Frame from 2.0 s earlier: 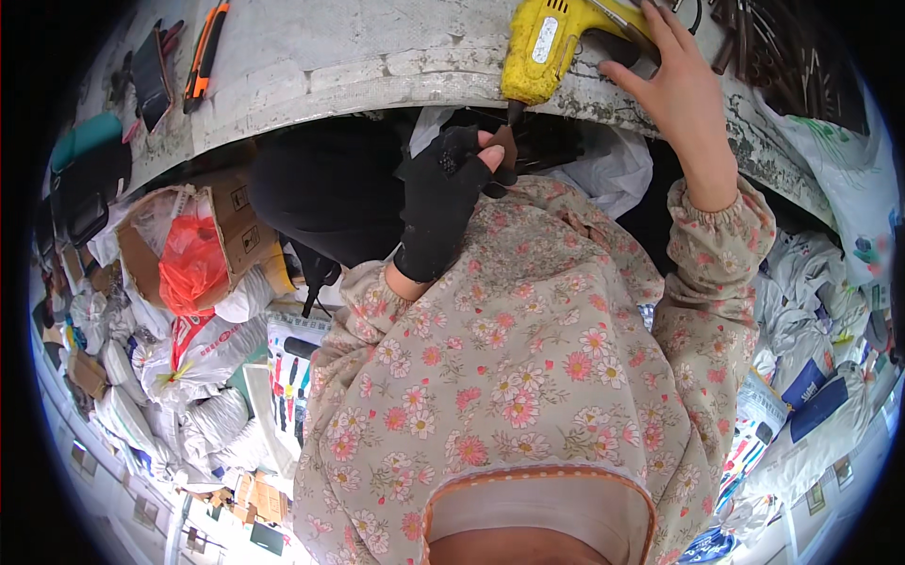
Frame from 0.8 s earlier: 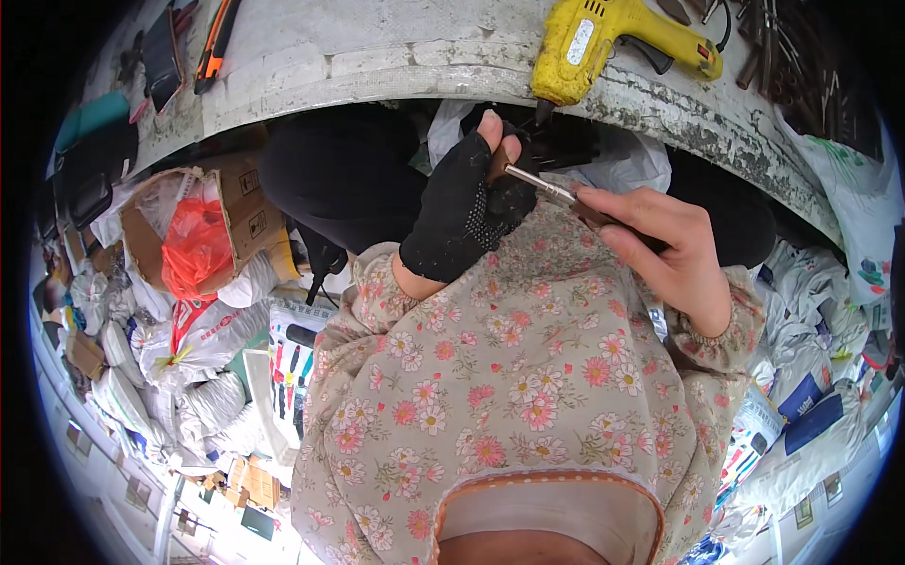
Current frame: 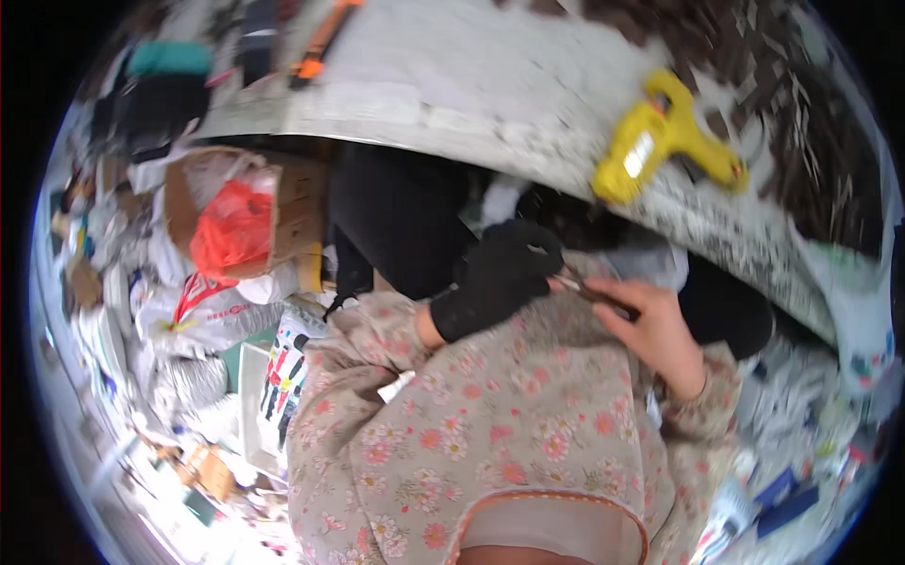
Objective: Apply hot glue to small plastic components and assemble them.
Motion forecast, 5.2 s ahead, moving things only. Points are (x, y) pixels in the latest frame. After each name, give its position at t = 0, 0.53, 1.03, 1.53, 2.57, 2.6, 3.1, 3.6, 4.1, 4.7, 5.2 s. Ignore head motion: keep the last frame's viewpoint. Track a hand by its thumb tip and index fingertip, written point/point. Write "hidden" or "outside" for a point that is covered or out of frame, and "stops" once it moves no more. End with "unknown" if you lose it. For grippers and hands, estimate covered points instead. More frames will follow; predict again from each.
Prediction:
yellow hot glue gun: (659, 138) (659, 138) (659, 138) (653, 136) (652, 150) (653, 150) (655, 155) (657, 164) (660, 152) (643, 171) (647, 176)
translucent glue stick: hidden hidden hidden outside (773, 54) (768, 40) (765, 44) (765, 44) (764, 19) outside (699, 8)
left hand: (553, 284)/(555, 266) (297, 17)/(292, 2) outside outside (795, 89)/(767, 79) (790, 83)/(762, 75) (685, 19)/(692, 18) (611, 29)/(644, 16) (719, 91)/(717, 81) (666, 88)/(674, 71) (670, 99)/(680, 75)
right hand: (601, 312)/(594, 284) (571, 242)/(570, 215) (581, 263)/(581, 239) (712, 186)/(725, 140) (713, 198)/(734, 165) (712, 199)/(734, 165) (712, 199)/(733, 165) (713, 204)/(734, 171) (728, 200)/(742, 160) (723, 44)/(729, 33) (685, 24)/(694, 27)

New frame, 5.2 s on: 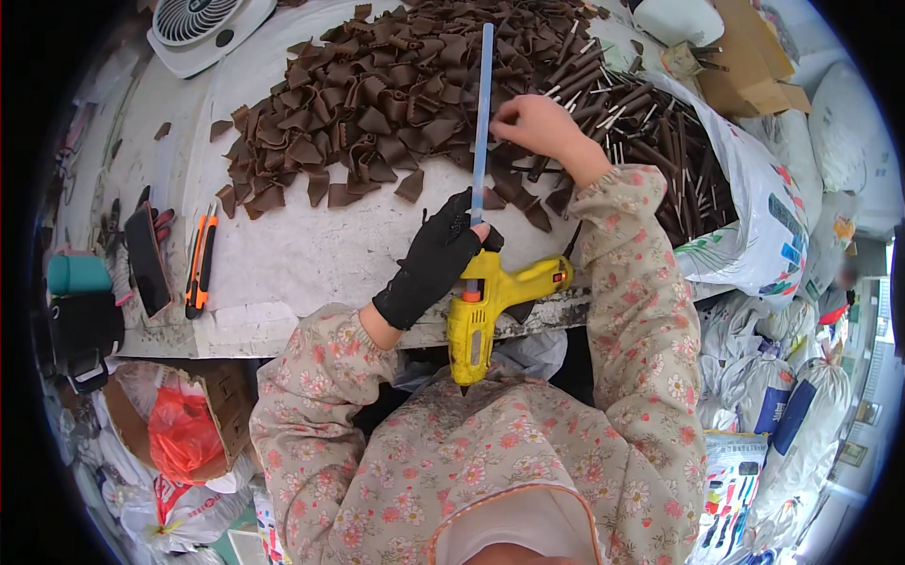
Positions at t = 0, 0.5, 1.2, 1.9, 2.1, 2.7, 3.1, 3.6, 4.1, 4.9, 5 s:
yellow hot glue gun: (488, 297) (486, 296) (500, 302) (492, 301) (496, 302) (492, 304) (492, 303) (494, 308) (502, 312) (486, 267) (491, 277)
translucent glue stick: (482, 127) (490, 142) (518, 148) (498, 142) (510, 139) (502, 149) (483, 135) (489, 148) (516, 165) (490, 166) (495, 184)
pile of brown plastic heads: (375, 99) (375, 99) (375, 99) (375, 99) (375, 99) (375, 99) (352, 119) (354, 138) stops
left hand: (481, 228)/(485, 194) (488, 222)/(491, 191) (502, 233)/(495, 182) (491, 234)/(503, 193) (497, 232)/(506, 179) (493, 236)/(492, 180) (489, 232)/(478, 172) (498, 234)/(490, 180) (513, 239)/(518, 200) (469, 187)/(466, 150) (449, 160)/(439, 124)
right hand: (481, 133)/(492, 125) (627, 82)/(635, 68) (511, 46)/(506, 36) (554, 102)/(553, 89) (513, 93)/(514, 78) (526, 119)/(531, 116) (446, 69)/(446, 56) (564, 188)/(551, 163) (569, 192)/(560, 163) (538, 226)/(544, 189) (534, 224)/(540, 186)

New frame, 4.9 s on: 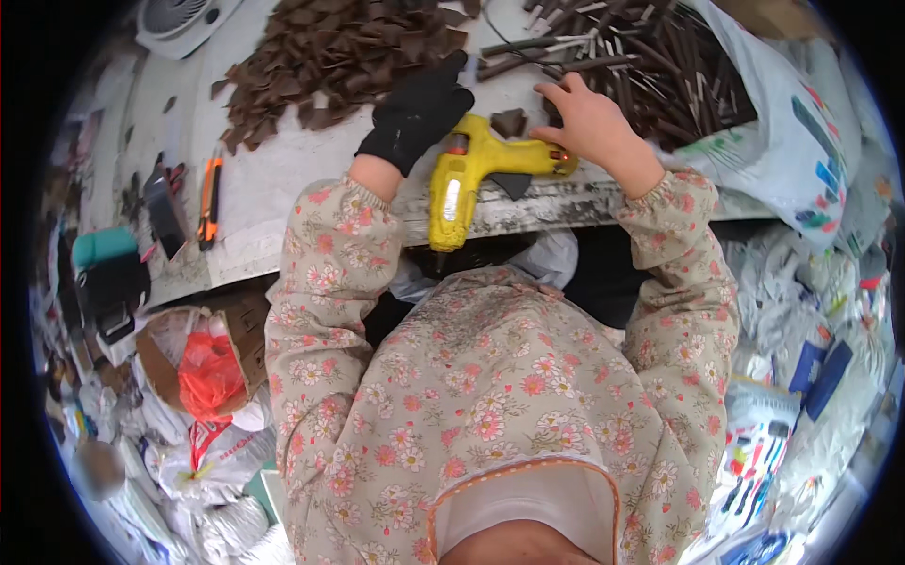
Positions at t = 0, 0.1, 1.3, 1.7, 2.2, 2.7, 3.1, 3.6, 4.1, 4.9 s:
translucent glue stick: (472, 68) (478, 85) stops
small brown plastic head: hidden hidden hidden hidden hidden hidden (393, 180) (375, 206) (441, 278) (436, 283)
brown handle with metal tip: hidden hidden hidden hidden hidden hidden (583, 85) (505, 287) (548, 171) (526, 180)
pile of brown plastic heads: (339, 56) (339, 56) (352, 54) (346, 66) (347, 98) (364, 91) (343, 187) stops
left hand: (461, 95)/(457, 62) (434, 69)/(423, 40) (269, 113)/(253, 86) (272, 131)/(240, 112) (304, 113)/(281, 84) (310, 47)/(304, 29) (382, 190)/(386, 167) (374, 216)/(372, 196) (436, 282)/(440, 271) (419, 277)/(433, 279)
right hand: (540, 129)/(543, 93) (536, 129)/(539, 91) outside outside (308, 48)/(319, 31) (615, 96)/(616, 83) (587, 102)/(583, 71) (504, 315)/(499, 298) (535, 190)/(550, 144) (524, 203)/(524, 164)

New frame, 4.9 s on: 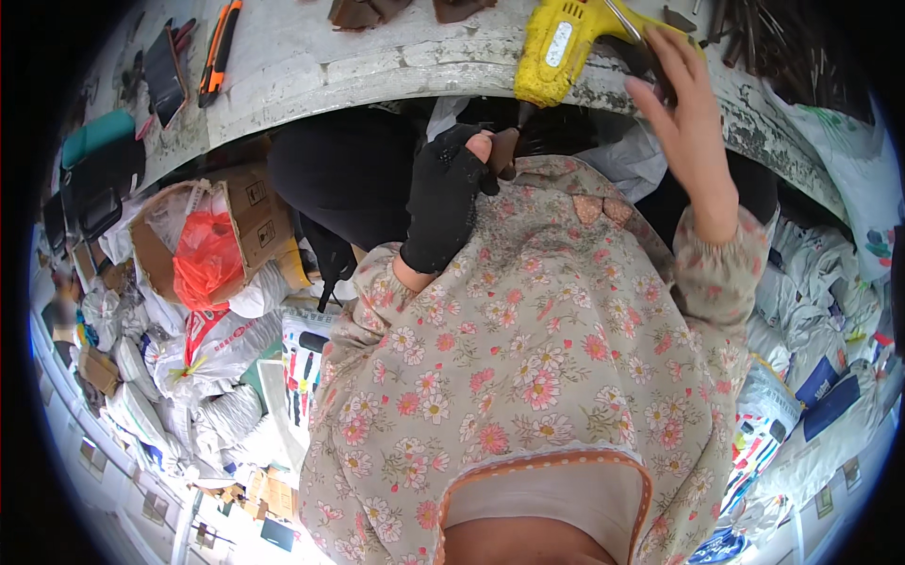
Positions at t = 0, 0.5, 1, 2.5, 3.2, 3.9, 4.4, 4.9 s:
small brown plastic head: (502, 148) (486, 165) (494, 190) hidden hidden hidden hidden hidden
brown handle with metal tip: (645, 51) (579, 212) (564, 220) hidden hidden hidden hidden hidden
brown handle with metal tip: hidden hidden hidden hidden hidden (809, 74) outside (682, 11)
left hand: (482, 134)/(497, 143) (464, 119)/(481, 164) (478, 146)/(493, 164) (474, 13)/outside (448, 70)/(440, 31) outside outside outside
right hand: (636, 76)/(646, 33) (600, 234)/(577, 191) (584, 238)/(555, 209) (727, 53)/(725, 44) (730, 17)/(750, 17) (799, 95)/(787, 71) (656, 21)/(671, 6) (668, 13)/(680, 6)

